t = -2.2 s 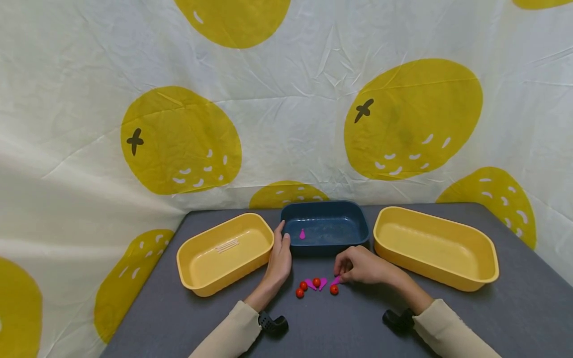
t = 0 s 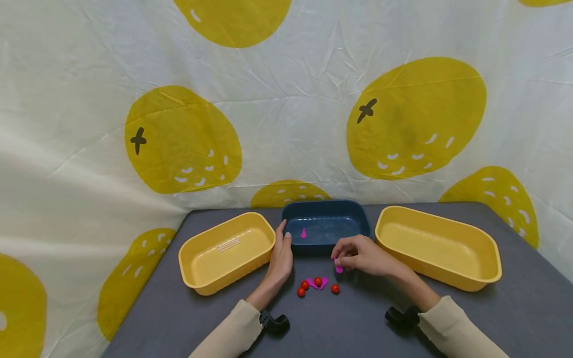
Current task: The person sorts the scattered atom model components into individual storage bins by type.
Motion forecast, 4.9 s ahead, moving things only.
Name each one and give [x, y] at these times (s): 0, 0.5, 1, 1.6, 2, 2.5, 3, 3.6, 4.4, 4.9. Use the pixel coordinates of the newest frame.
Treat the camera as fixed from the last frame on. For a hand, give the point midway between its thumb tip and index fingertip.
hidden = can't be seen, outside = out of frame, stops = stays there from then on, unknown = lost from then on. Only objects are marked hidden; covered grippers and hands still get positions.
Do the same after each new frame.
pink teardrop orbital piece: [338, 266] [335, 258] [331, 242] [322, 227] [318, 223] [317, 224] [315, 229] [314, 232] stops
right hand: [340, 262] [336, 253] [333, 237] [325, 223] [322, 218] [322, 219] [320, 223] [320, 227] stops

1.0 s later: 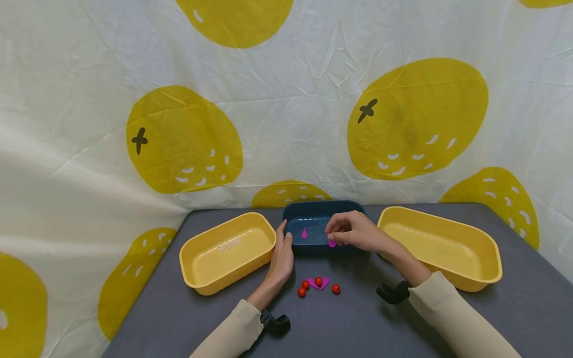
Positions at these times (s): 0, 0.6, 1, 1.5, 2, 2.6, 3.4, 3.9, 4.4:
pink teardrop orbital piece: [332, 242] [323, 227] [319, 224] [318, 225] [316, 229] stops
right hand: [334, 237] [325, 223] [322, 218] [323, 219] [321, 224] [320, 227] [320, 230] [320, 229] [324, 224]

